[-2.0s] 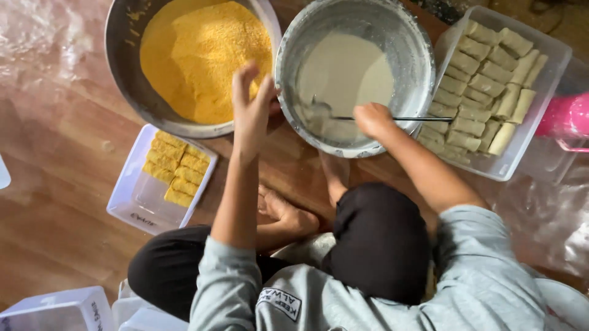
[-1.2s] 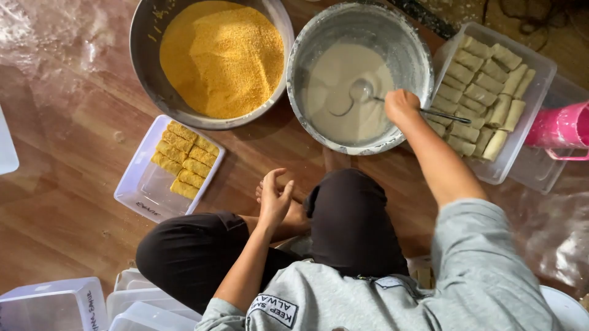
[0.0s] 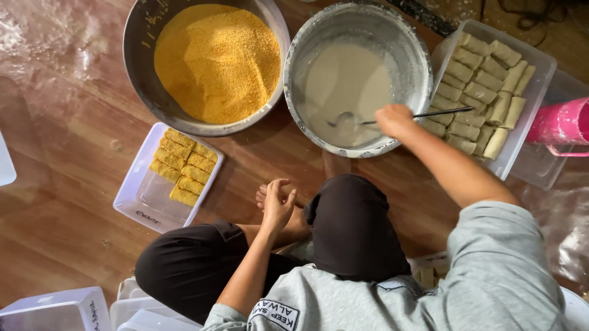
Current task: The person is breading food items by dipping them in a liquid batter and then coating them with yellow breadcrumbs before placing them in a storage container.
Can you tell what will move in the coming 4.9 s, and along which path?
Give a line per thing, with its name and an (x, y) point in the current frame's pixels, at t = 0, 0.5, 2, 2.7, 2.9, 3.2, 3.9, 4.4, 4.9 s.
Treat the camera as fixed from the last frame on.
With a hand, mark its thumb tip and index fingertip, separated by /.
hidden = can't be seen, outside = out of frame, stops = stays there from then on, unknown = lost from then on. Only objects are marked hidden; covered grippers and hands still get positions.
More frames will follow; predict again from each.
metal ladle with a thin dark handle: (398, 118) (361, 95) (369, 45) (372, 56) stops
small wrapped roll: (469, 120) (469, 120) (469, 120) (469, 120) (483, 117) (488, 123) (362, 112) (341, 131) (330, 121)
left hand: (296, 194)/(290, 184) (296, 196)/(291, 185) (298, 199)/(294, 187) (298, 205)/(296, 198) (298, 205)/(296, 197) (304, 203)/(301, 194) (307, 200)/(306, 190) (307, 203)/(304, 192) (304, 204)/(302, 193)
right hand: (383, 118)/(385, 122) (353, 96)/(355, 100) (362, 52)/(365, 51) (492, 134)/(490, 117) (492, 139)/(487, 125) (492, 132)/(497, 119) (365, 119)/(363, 106) (342, 134)/(343, 136) (334, 106)/(325, 113)

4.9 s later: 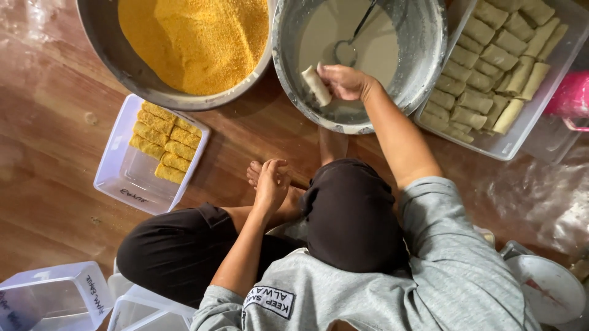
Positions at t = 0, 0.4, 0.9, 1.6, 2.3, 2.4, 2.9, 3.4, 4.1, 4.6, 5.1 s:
small wrapped roll: (317, 86) (330, 74) (345, 79) (346, 90) (358, 82) (337, 62) (182, 56) (176, 58) (167, 60) (167, 15) (162, 10)
left hand: (288, 177)/(285, 166) (282, 182)/(282, 168) (285, 183)/(283, 171) (283, 186)/(279, 174) (278, 175)/(272, 166) (275, 171)/(269, 162) (142, 25)/(141, 17) (208, 3)/(203, 9) (191, 64)/(183, 43) (177, 13)/(165, 32) (191, 27)/(172, 24)
right hand: (319, 69)/(310, 77) (321, 82)/(328, 68) (342, 44)/(334, 71) (357, 44)/(341, 78) (356, 73)/(358, 72) (335, 48)/(342, 55) outside (314, 1)/(317, 5) (342, 29)/(343, 33) (336, 35)/(338, 39) (331, 41)/(333, 45)

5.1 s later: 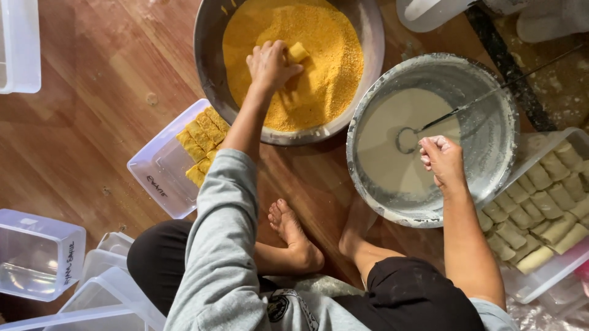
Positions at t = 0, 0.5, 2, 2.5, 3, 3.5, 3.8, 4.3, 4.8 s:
small wrapped roll: (293, 55) (293, 62) (188, 168) (212, 147) stops
small wrapped roll: hidden hidden hidden hidden (566, 221) (551, 220) (541, 214) (487, 176) (406, 165)
left hand: (301, 67)/(285, 58) (300, 71)/(289, 50) (193, 159)/(185, 166) (220, 158)/(216, 156) (333, 190)/(335, 168) (338, 181)/(339, 164) (341, 180)/(341, 165) (330, 177)/(329, 161) (326, 175)/(323, 157)
right hand: (424, 141)/(424, 145) (423, 142)/(421, 145) (397, 136)/(398, 136) (527, 174)/(526, 170) (537, 213)/(546, 212) (522, 220)/(536, 209) (524, 220)/(530, 210) (485, 190)/(484, 170) (401, 168)/(406, 167)

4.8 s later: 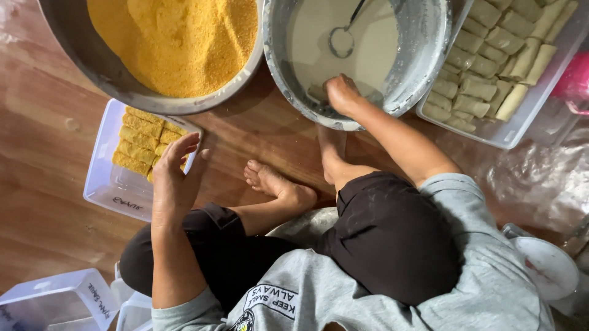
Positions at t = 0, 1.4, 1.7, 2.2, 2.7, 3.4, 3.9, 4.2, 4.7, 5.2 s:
small wrapped roll: (328, 92) (332, 64) (333, 61) (334, 68) (358, 68) (165, 48) (165, 48) (165, 48) (146, 36) (166, 50)
left hand: (209, 154)/(198, 137) (207, 160)/(199, 144) (208, 162)/(199, 146) (209, 163)/(198, 145) (205, 168)/(194, 149) (197, 105)/(197, 105) (159, 74)/(170, 56) (178, 86)/(192, 83) (162, 34)/(136, 21) (159, 17)/(170, 39)
right hand: (324, 97)/(329, 94) (328, 39)/(320, 55) (323, 53)/(319, 41) (317, 62)/(326, 66) (352, 68)/(358, 58) (237, 16)/(242, 21) (340, 20)/(342, 21) (365, 24)/(366, 25) (369, 35)/(369, 35) (364, 39)/(365, 39)

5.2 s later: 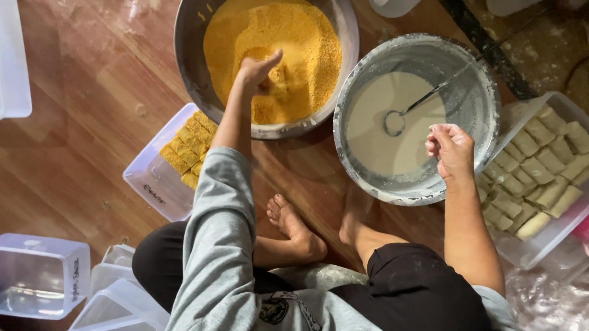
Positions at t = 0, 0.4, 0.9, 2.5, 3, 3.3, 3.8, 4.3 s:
small wrapped roll: (267, 78) (261, 81) (260, 70) (193, 187) (190, 198) (203, 188) stops
left hand: (276, 54)/(274, 72) (275, 71)/(247, 66) (271, 81)/(262, 67) (184, 189)/(172, 187) (179, 195)/(180, 190) (222, 196)/(211, 178) (175, 160)/(182, 155) (280, 169)/(276, 149)
right hand: (436, 130)/(436, 130) (436, 133)/(435, 133) (431, 135)/(431, 136) (411, 125)/(414, 125) (416, 122)/(419, 121) (426, 121)/(429, 119) (564, 197)/(563, 196) (535, 229)/(531, 208)

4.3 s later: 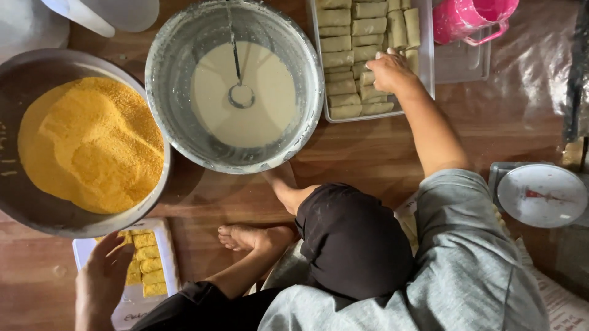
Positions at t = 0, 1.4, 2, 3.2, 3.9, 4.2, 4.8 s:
small wrapped roll: (375, 77) (239, 144) (227, 122) (229, 123) (72, 190) stops
left hand: (129, 250)/(116, 237) (164, 252)/(147, 235) (162, 257)/(147, 239) (164, 256)/(147, 240) (94, 229)/(92, 223) (128, 171)/(130, 167) (26, 179)/(41, 175)
right hand: (386, 82)/(371, 69) (227, 147)/(227, 141) (208, 133)/(211, 128) (209, 126)/(219, 124) (104, 140)/(109, 142) (150, 124)/(153, 123) (192, 84)/(195, 83)

